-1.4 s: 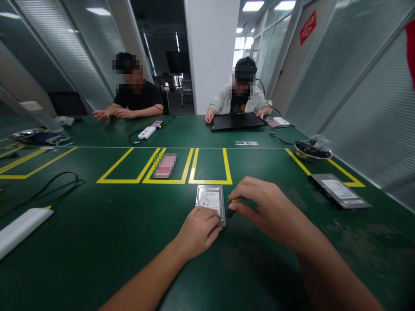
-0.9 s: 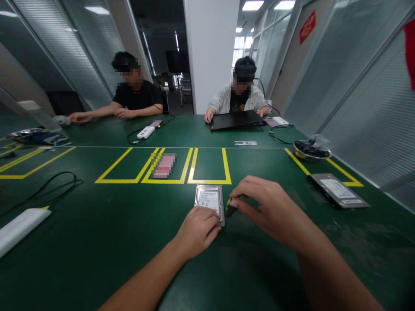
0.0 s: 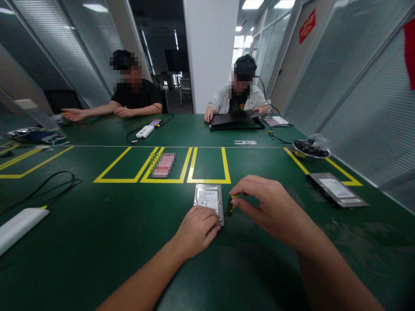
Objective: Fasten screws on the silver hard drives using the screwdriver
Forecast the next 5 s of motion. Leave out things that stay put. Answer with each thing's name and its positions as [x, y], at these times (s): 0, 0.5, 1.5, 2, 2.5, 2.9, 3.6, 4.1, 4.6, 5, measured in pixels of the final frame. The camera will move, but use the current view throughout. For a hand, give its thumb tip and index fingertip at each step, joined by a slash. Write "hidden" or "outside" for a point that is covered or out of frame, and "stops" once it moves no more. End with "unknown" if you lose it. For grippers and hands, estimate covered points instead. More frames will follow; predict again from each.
black and yellow screwdriver: [230, 206] [231, 205] [231, 206] [232, 205] [239, 208] hidden hidden [230, 199] [230, 202] [229, 205]
right hand: [236, 199]/[232, 200] [236, 199]/[232, 197] [233, 204]/[231, 201] [232, 204]/[228, 201] [224, 209]/[218, 206] [215, 206]/[215, 214] [220, 193]/[223, 200] [225, 203]/[227, 200] [226, 205]/[216, 197] [232, 207]/[225, 204]

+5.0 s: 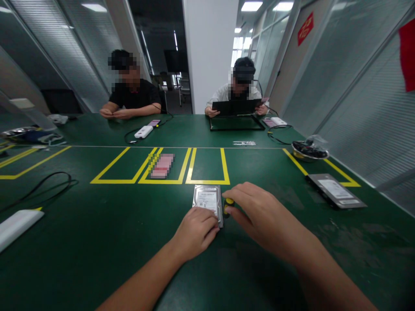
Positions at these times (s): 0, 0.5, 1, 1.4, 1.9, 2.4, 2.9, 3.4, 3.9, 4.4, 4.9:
right hand: [231, 208]/[224, 206] [227, 205]/[218, 202] [229, 205]/[222, 203] [230, 206]/[223, 203] [231, 204]/[221, 199] [234, 203]/[224, 198] [235, 201]/[224, 197] [232, 202]/[227, 200] [231, 204]/[223, 203] [233, 205]/[223, 202] [236, 204]/[224, 196]

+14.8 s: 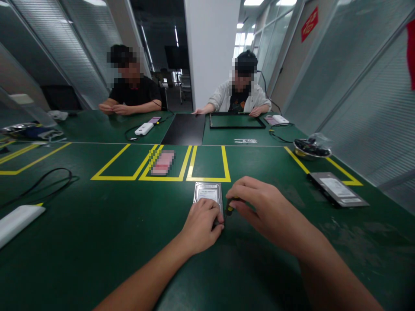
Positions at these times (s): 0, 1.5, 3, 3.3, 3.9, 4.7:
black and yellow screwdriver: [231, 206] [232, 204] [229, 208] [228, 205] [261, 182] [244, 185]
left hand: [221, 225]/[221, 224] [221, 225]/[220, 223] [221, 225]/[220, 223] [221, 225]/[220, 224] [219, 226]/[216, 224] [200, 204]/[204, 205]
right hand: [236, 201]/[230, 205] [229, 206]/[232, 203] [232, 208]/[222, 206] [232, 209]/[219, 201] [261, 185]/[262, 183] [242, 196]/[244, 192]

